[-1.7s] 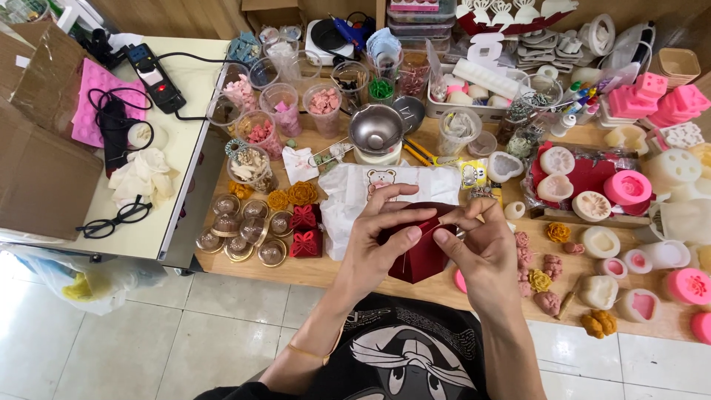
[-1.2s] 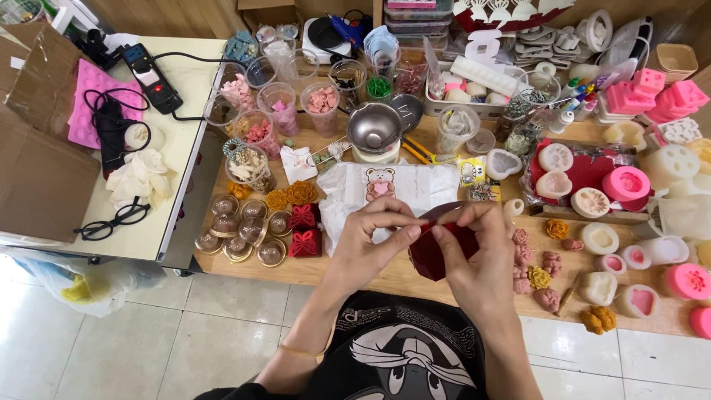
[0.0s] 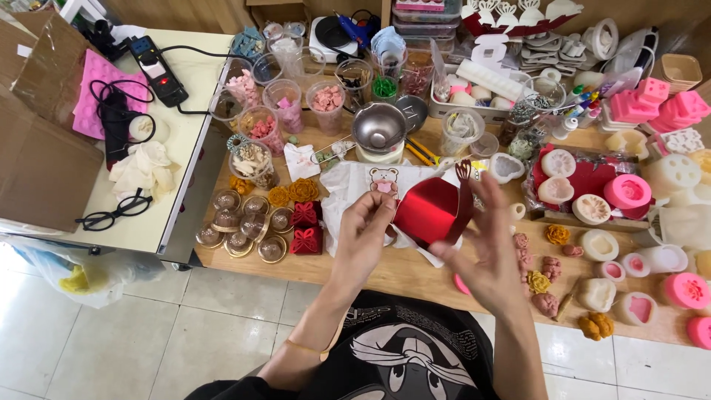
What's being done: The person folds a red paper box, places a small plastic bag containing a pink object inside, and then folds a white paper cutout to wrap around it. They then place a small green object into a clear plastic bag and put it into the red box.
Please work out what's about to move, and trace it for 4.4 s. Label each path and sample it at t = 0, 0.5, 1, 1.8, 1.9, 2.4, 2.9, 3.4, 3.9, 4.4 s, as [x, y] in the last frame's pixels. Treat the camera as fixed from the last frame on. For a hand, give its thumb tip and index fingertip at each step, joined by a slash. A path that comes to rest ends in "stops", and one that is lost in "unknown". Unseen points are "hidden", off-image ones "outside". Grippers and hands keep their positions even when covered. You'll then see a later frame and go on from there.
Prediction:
red butterfly paper box: [429, 211] [433, 225] [423, 234] [424, 237] [423, 239] [415, 230] [407, 220] [409, 230] [413, 231] [421, 236]
left hand: [393, 202]/[398, 210] [450, 279]/[418, 179] [436, 267]/[407, 185] [430, 267]/[421, 204] [424, 262]/[419, 202] [420, 252]/[405, 197] [425, 252]/[407, 201] [431, 264]/[414, 218] [432, 257]/[416, 216] [434, 255]/[417, 216]
right hand: [434, 247]/[486, 176] [465, 217]/[435, 208] [440, 249]/[448, 202] [440, 243]/[443, 209] [435, 245]/[438, 207] [452, 236]/[431, 209] [430, 243]/[426, 223] [430, 242]/[427, 233] [442, 233]/[443, 201] [426, 230]/[435, 203]

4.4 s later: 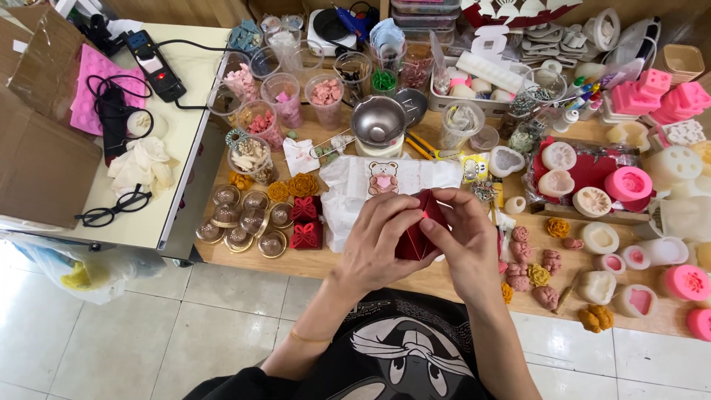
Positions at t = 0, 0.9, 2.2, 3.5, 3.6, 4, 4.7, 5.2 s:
red butterfly paper box: [420, 229] [407, 212] [422, 184] [415, 166] stops
small plastic bag with pink object: [383, 178] [383, 178] [383, 178] [392, 207] [401, 214] [414, 214] [432, 215] [436, 219]
left hand: [434, 249]/[417, 209] [423, 235]/[399, 189] [377, 197]/[363, 181] [403, 235]/[395, 198] [399, 224]/[399, 201] [397, 202]/[371, 154] [412, 198]/[406, 192] [421, 216]/[424, 185]
right hand: [425, 223]/[435, 196] [455, 210]/[457, 190] [444, 179]/[448, 180] [413, 192]/[410, 190] [426, 194]/[424, 194] [446, 201]/[456, 167] [465, 202]/[467, 193] [452, 211]/[454, 187]

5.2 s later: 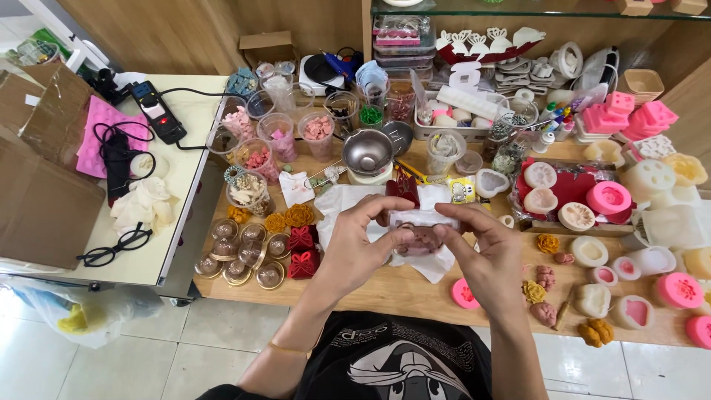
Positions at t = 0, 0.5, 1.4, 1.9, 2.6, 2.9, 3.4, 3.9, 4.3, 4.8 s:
red butterfly paper box: [402, 191] [402, 191] [402, 191] [402, 191] [390, 196] [386, 197] [388, 200] [394, 204] stops
small plastic bag with pink object: [419, 237] [409, 239] [394, 246] [399, 258] [428, 210] [407, 207] [401, 225] [417, 233] [416, 219] [394, 190]
left hand: [408, 236]/[409, 208] [399, 233]/[399, 223] [396, 217]/[386, 219] [399, 223]/[391, 212] [381, 196]/[391, 175] [383, 188]/[386, 168] [384, 197]/[379, 190] [386, 199]/[390, 189] [393, 216]/[392, 191] [401, 218]/[395, 186]
right hand: [436, 230]/[436, 208] [428, 235]/[435, 225] [416, 243]/[413, 230] [400, 261]/[408, 252] [431, 208]/[440, 206] [410, 210]/[421, 204] [401, 231]/[411, 220] [417, 241]/[427, 234] [420, 218]/[425, 211] [395, 191]/[403, 186]

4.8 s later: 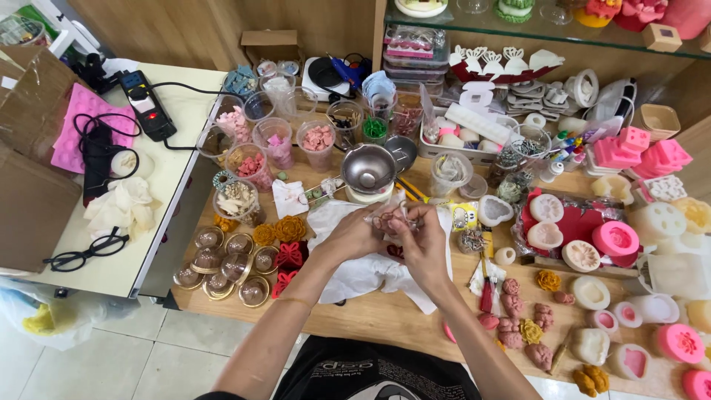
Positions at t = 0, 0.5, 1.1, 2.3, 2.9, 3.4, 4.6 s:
left hand: [400, 251]/[396, 213] [393, 252]/[389, 227] [385, 250]/[389, 224] [394, 246]/[394, 222] [393, 249]/[387, 236] [399, 259]/[390, 237] [398, 242]/[402, 234]
right hand: [396, 222]/[405, 218] [402, 244]/[412, 236] [405, 247]/[400, 236] [408, 246]/[400, 236] [442, 249]/[429, 230] [406, 248]/[419, 240] [410, 249]/[416, 242]

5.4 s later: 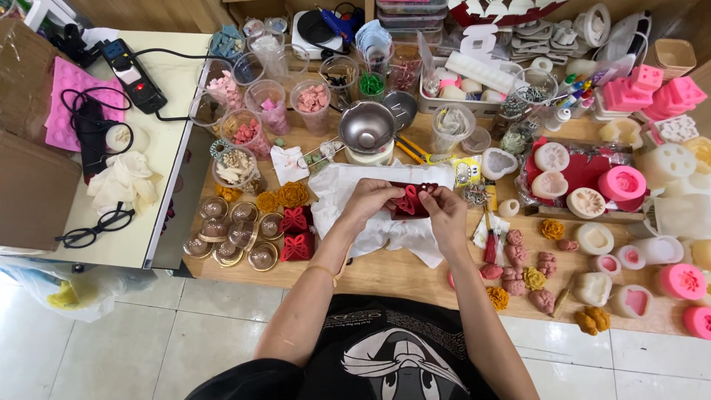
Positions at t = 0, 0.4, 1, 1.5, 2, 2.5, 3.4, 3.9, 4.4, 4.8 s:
red butterfly paper box: [409, 201] [409, 200] [406, 202] [406, 202] [406, 198] [409, 204] [351, 263] [345, 274] [306, 252] [309, 246]
closed red butterfly gift box: [297, 247] [297, 247] [297, 247] [297, 247] [297, 247] [297, 247] [297, 247] [295, 228] [302, 220] [302, 220]
closed red butterfly gift box: [295, 220] [295, 220] [295, 220] [295, 220] [295, 220] [295, 220] [295, 220] [294, 202] [301, 194] [301, 194]
left hand: [402, 191]/[403, 194] [407, 199]/[402, 204] [403, 202]/[398, 207] [399, 193]/[399, 204] [393, 188]/[386, 181] [404, 231]/[388, 186] [315, 276]/[280, 264] [308, 242]/[283, 237] [285, 279]/[287, 270] [295, 276]/[290, 255]
right hand: [422, 192]/[423, 198] [419, 190]/[425, 195] [416, 190]/[419, 195] [413, 191]/[421, 188] [414, 205]/[420, 194] [424, 225]/[422, 202] [345, 281]/[348, 244] [338, 289]/[348, 256] [299, 268]/[323, 244] [311, 279]/[314, 246]

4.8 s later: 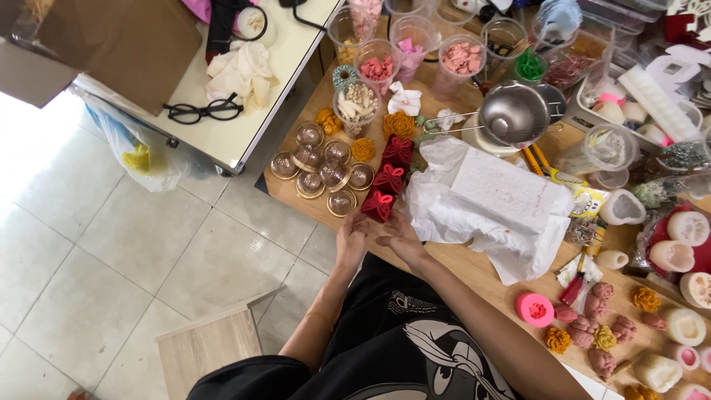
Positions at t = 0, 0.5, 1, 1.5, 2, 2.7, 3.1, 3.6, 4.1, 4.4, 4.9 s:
white and red butterfly paper cutout: [703, 26] [703, 26] [703, 26] [703, 26] [703, 26] outside [700, 20] [574, 150] [488, 181] [480, 191] [446, 189]
white and red butterfly paper cutout: hidden hidden hidden hidden hidden hidden outside outside [627, 145] [602, 134] outside
left hand: [360, 230]/[360, 207] [386, 231]/[385, 214] [494, 233]/[497, 227] [499, 236]/[485, 244] [531, 158]/[518, 160] [492, 176]/[483, 177] [518, 162]/[504, 164] [534, 165]/[534, 162] [507, 205]/[517, 169] [487, 218]/[502, 179] [445, 210]/[454, 177]
right hand: [377, 240]/[388, 209] [479, 248]/[474, 272] [592, 303]/[571, 316] [602, 313]/[568, 327] [676, 83]/[677, 76] [692, 14]/[695, 11] outside [681, 219]/[693, 198] [565, 245]/[566, 227] [577, 159]/[576, 165] [688, 69]/[672, 78]

